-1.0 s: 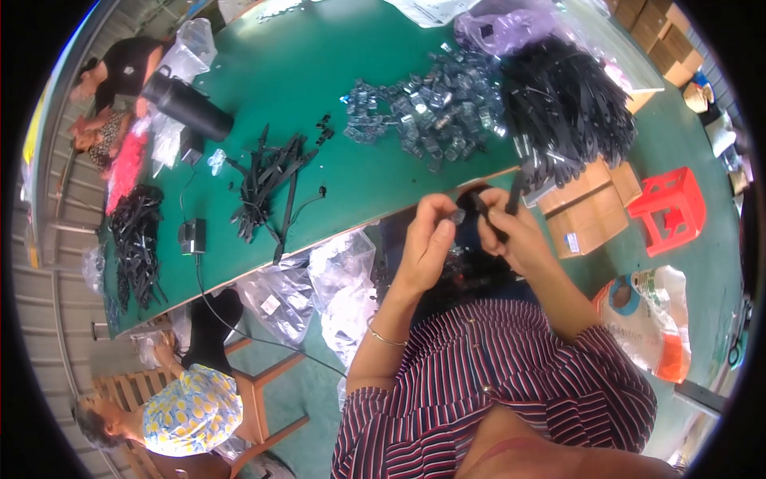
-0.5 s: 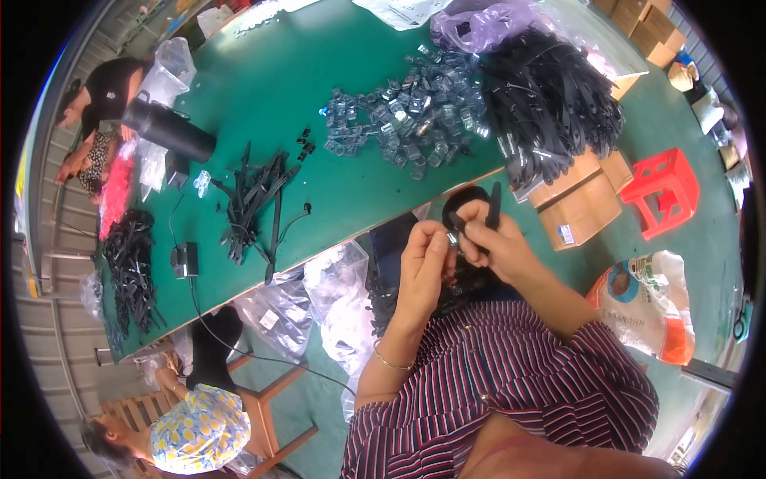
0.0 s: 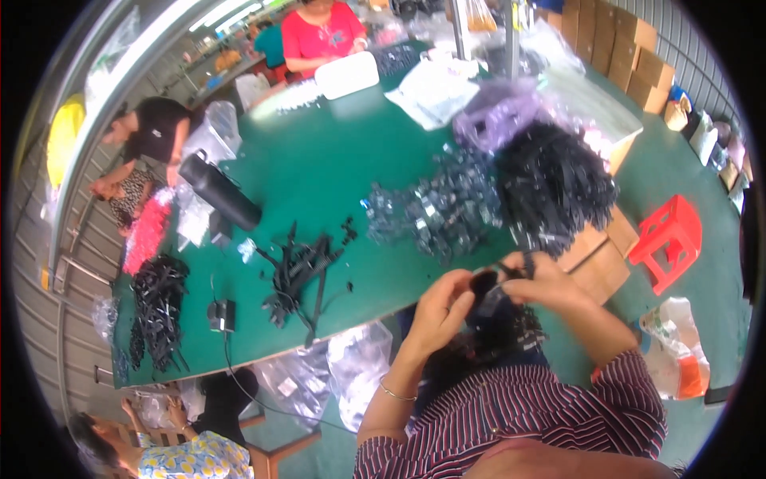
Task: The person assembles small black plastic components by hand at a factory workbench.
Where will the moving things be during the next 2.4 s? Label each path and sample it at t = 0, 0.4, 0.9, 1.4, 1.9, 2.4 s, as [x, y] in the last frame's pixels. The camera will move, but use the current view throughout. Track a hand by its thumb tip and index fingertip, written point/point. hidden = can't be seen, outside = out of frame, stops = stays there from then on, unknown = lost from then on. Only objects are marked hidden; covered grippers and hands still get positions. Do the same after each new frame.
black plastic strap: [527, 267] [510, 88] [374, 45] outside [330, 13] [451, 63]
small translucent gray plastic buckle piece: [490, 302] [452, 136] [342, 106] hidden hidden hidden
left hand: [464, 292]/[463, 275] [421, 273]/[416, 265] [422, 276]/[417, 272] [422, 276]/[416, 272] [420, 275]/[414, 271] [416, 278]/[411, 275]
right hand: [504, 285]/[505, 282] [478, 117]/[472, 118] [356, 83]/[360, 81] outside [314, 39]/[317, 47] [438, 79]/[429, 101]

